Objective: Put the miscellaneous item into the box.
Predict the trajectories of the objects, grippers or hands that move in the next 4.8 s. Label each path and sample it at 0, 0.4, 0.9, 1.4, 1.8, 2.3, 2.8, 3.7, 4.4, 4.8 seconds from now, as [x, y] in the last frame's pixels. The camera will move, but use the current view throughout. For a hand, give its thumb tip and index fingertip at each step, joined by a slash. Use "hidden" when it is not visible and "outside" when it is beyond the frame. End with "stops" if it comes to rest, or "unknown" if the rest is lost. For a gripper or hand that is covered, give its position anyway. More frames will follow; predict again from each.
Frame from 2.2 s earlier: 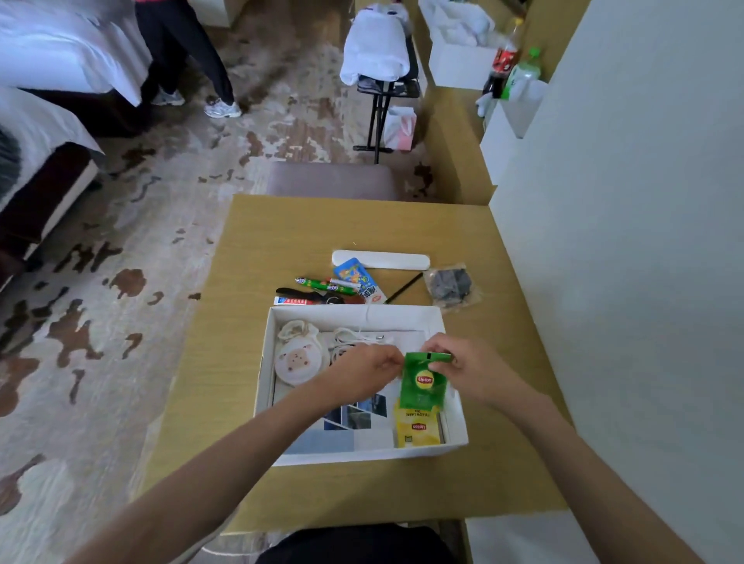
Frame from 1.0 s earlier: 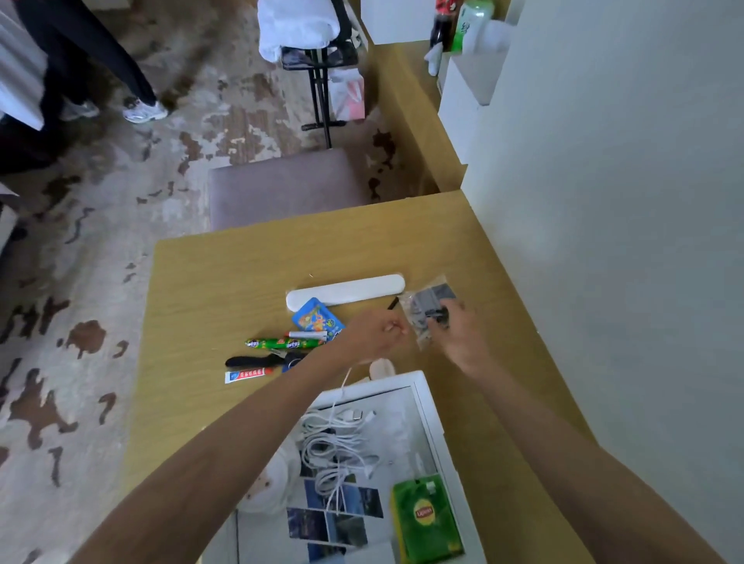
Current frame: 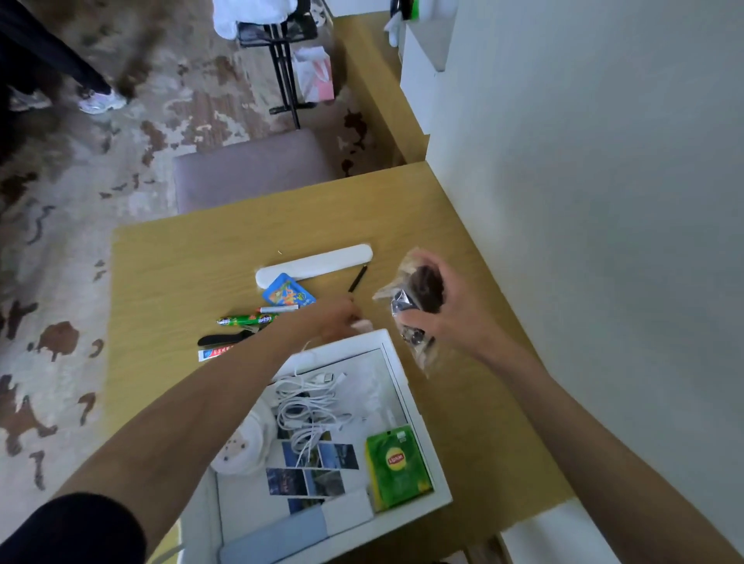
black charger in clear bag: [416, 302] [349, 408] [347, 400] [349, 405] [345, 395] [365, 389] stops
small white oval case: [363, 326] [303, 305] [278, 429] [300, 469] [325, 455] [347, 454] stops
green snack stick: [246, 320] [246, 320] [246, 320] [246, 320] [246, 320] [246, 320] [246, 320] [237, 323] [197, 398] [299, 465]
mini toothpaste tube with red cap: [279, 309] [279, 309] [279, 309] [279, 309] [279, 309] [279, 309] [277, 308] [273, 305] [240, 300] [307, 378]
left hand: [357, 327]/[352, 322] [302, 313]/[302, 303] [277, 445]/[269, 434] [301, 476]/[288, 464] [326, 463]/[306, 448] [300, 448]/[300, 442] [265, 312]/[275, 314] [201, 328]/[215, 317] [171, 426]/[176, 402] [267, 479]/[275, 451]
right hand: [396, 317]/[413, 254] [349, 444]/[341, 360] [358, 407]/[334, 365] [359, 409]/[342, 374] [360, 415]/[336, 376] [347, 366]/[340, 344] [347, 299]/[339, 289] [284, 302]/[281, 303] [234, 313]/[250, 311] [304, 405]/[312, 398]

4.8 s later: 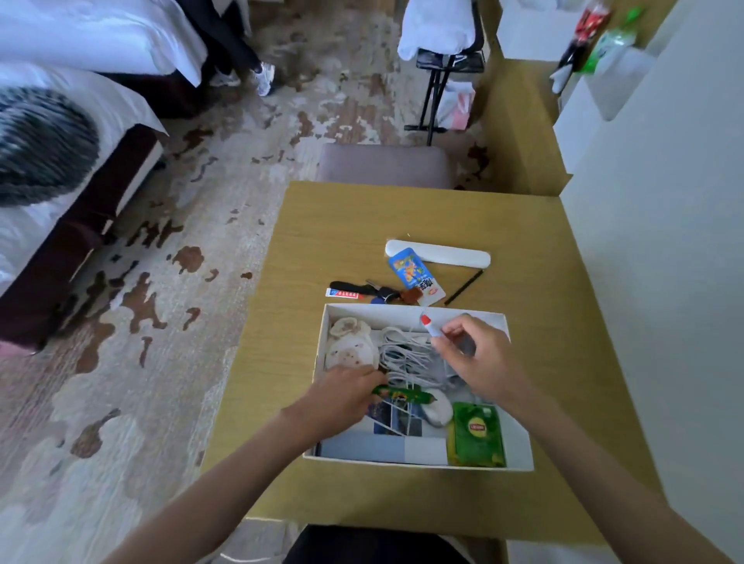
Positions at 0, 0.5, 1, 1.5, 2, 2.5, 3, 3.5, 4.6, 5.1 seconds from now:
green snack stick: [402, 394] [405, 426] [377, 427] stops
mini toothpaste tube with red cap: [432, 328] [422, 413] [376, 408] stops
mini red and blue toothpaste tube: [343, 293] [343, 293] [343, 293] [343, 293] [350, 300] [301, 293] [330, 308] [388, 398] hidden hidden
black comb: [355, 287] [355, 287] [355, 287] [355, 287] [355, 287] [347, 288] [361, 280] [452, 290] [378, 416] [378, 416]
left hand: [379, 392]/[387, 375] [385, 416]/[384, 401] [340, 340]/[346, 336] [325, 287]/[335, 282] [344, 299]/[344, 291] [300, 296]/[300, 293] [329, 316]/[321, 310] [384, 402]/[395, 394] [343, 349]/[355, 343] [376, 283]/[390, 272]
right hand: [435, 341]/[440, 339] [430, 422]/[437, 416] [381, 411]/[392, 403] [401, 286]/[401, 282] [387, 273]/[389, 279] [355, 292]/[357, 285] [362, 282]/[370, 279] [451, 287]/[457, 280] [420, 332]/[408, 324] [473, 285]/[460, 284]

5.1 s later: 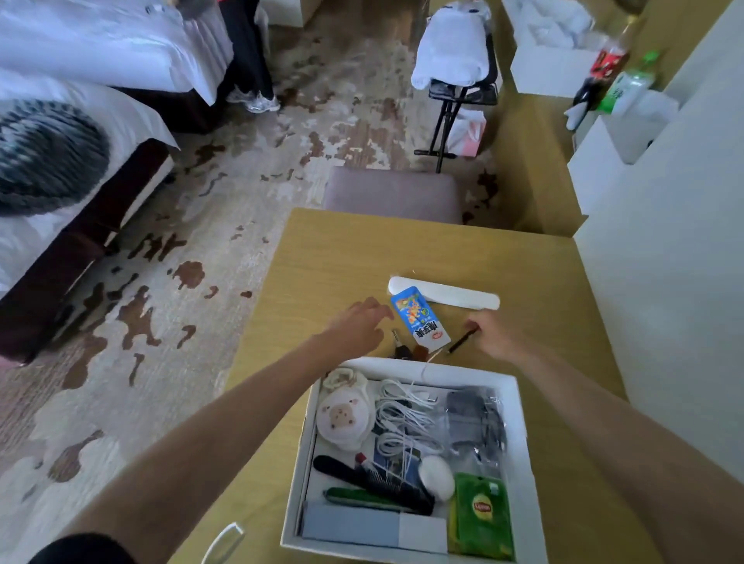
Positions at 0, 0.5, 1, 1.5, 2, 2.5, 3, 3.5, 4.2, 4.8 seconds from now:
black pencil: [463, 341] [464, 357] [466, 315] [392, 429] hidden hidden hidden hidden hidden hidden
keys with blue fob: [406, 350] [407, 366] [378, 356] [384, 332] [390, 440] [376, 451] [379, 456] [379, 456] [379, 456] hidden
blue snack packet: [420, 319] [420, 319] [420, 319] [420, 319] [420, 319] [420, 319] [420, 319] [419, 319] [472, 291] [381, 448]
white tube with black cap: hidden [426, 372] hidden hidden hidden hidden hidden [427, 385] [385, 333] [363, 343]
left hand: [375, 329]/[390, 316] [399, 364]/[412, 348] [371, 342]/[379, 344] [382, 328]/[373, 325] [390, 449]/[375, 454] [333, 377]/[338, 370] [386, 341]/[392, 332] [397, 364]/[395, 361] [373, 345]/[370, 335] [351, 394]/[346, 384]
right hand: [479, 334]/[465, 330] [477, 340]/[463, 339] [474, 327]/[472, 321] [400, 443]/[394, 435] [363, 499]/[362, 438] [375, 454]/[373, 436] [441, 316]/[442, 316] [416, 337]/[434, 319] [476, 296]/[478, 290] [406, 484]/[403, 473]

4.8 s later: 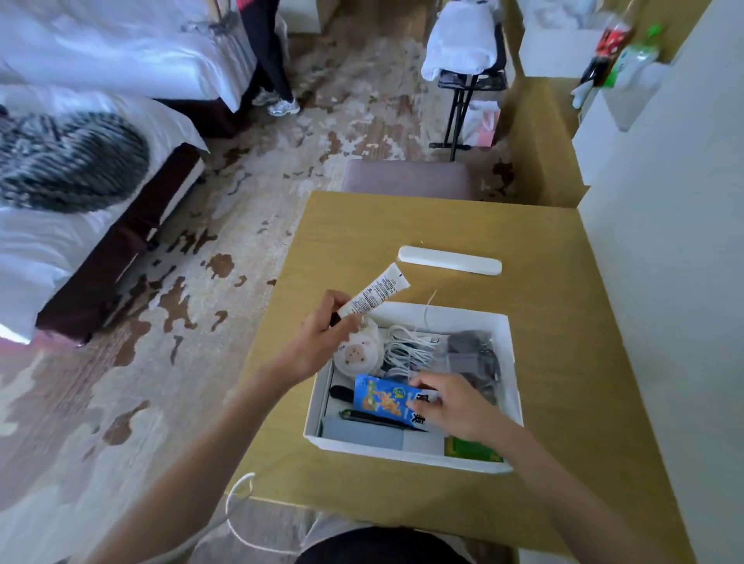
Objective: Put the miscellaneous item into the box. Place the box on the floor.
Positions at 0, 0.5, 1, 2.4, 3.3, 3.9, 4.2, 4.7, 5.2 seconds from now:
white cardboard box: [416, 386] [416, 386] [416, 386] [411, 363] [414, 321] [415, 320] [413, 319] [410, 320] [400, 329]
green Lipton tea bag: [474, 449] [474, 449] [474, 449] [474, 449] [474, 449] [474, 449] [474, 449] [470, 397] [466, 350]
black charger in clear bag: [471, 358] [471, 358] [471, 358] [471, 358] [471, 358] [471, 358] [471, 358] [471, 358] [453, 302]
small white oval case: [437, 403] [437, 403] [437, 403] [437, 403] [437, 403] [437, 403] [435, 388] [432, 363] [429, 340]
blue snack packet: [393, 399] [382, 395] [381, 364] [381, 364] [381, 364] [381, 364] [381, 364] [381, 364] [366, 335]
white tube with black cap: [372, 294] [361, 371] [382, 399] [378, 382] [378, 382] [378, 382] [378, 382] [378, 382] [365, 348]
long white case: [450, 261] [450, 261] [450, 261] [450, 261] [443, 259] [438, 212] [418, 303] [393, 351] [401, 366]
left hand: [358, 318]/[354, 312] [343, 390]/[338, 382] [359, 382]/[361, 372] [347, 294]/[351, 293] [350, 253]/[357, 255] [349, 255]/[356, 253] [344, 259]/[343, 252] [329, 309]/[328, 299] [317, 331]/[316, 330]
right hand: [408, 402]/[406, 394] [388, 405]/[393, 344] [387, 398]/[390, 390] [484, 307]/[479, 307] [439, 257]/[443, 253] [440, 224]/[433, 194] [420, 316]/[404, 291] [420, 331]/[415, 326] [480, 325]/[482, 339]

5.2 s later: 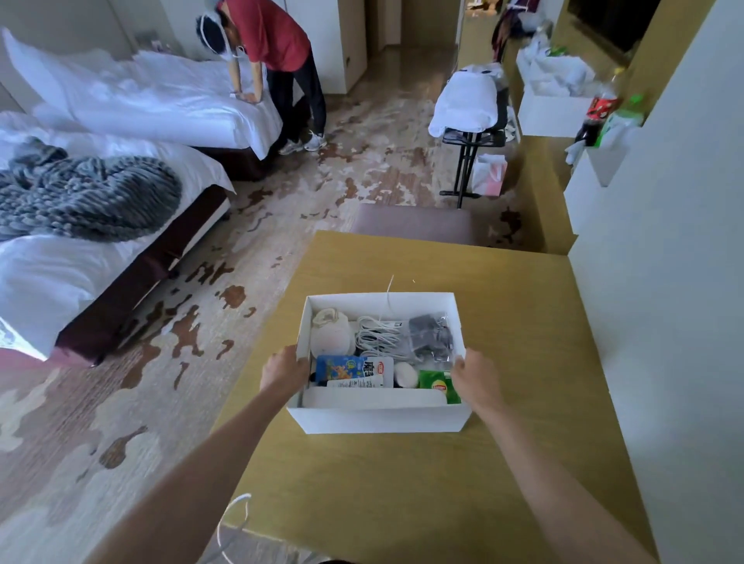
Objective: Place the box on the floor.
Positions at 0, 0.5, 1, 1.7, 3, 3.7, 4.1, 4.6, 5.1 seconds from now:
white cardboard box: [379, 363] [265, 398] [152, 360] outside outside hidden outside outside outside
green Lipton tea bag: [439, 386] [341, 403] [239, 362] [18, 377] outside outside outside outside outside
black charger in clear bag: [430, 338] [324, 350] [225, 317] outside outside hidden outside outside outside
small white oval case: [406, 374] [309, 398] [220, 364] outside outside outside outside outside outside
blue snack packet: [355, 370] [252, 412] [171, 382] outside outside outside outside outside outside
white tube with black cap: [352, 383] [252, 428] [175, 396] outside outside outside outside outside outside
long white case: [374, 398] [269, 446] [151, 402] outside outside outside outside outside outside
left hand: [299, 360]/[300, 359] [171, 428]/[175, 429] [72, 399]/[75, 405] outside outside unknown
right hand: [456, 362]/[456, 376] [354, 383]/[350, 395] [229, 331]/[231, 345] outside outside outside outside outside outside

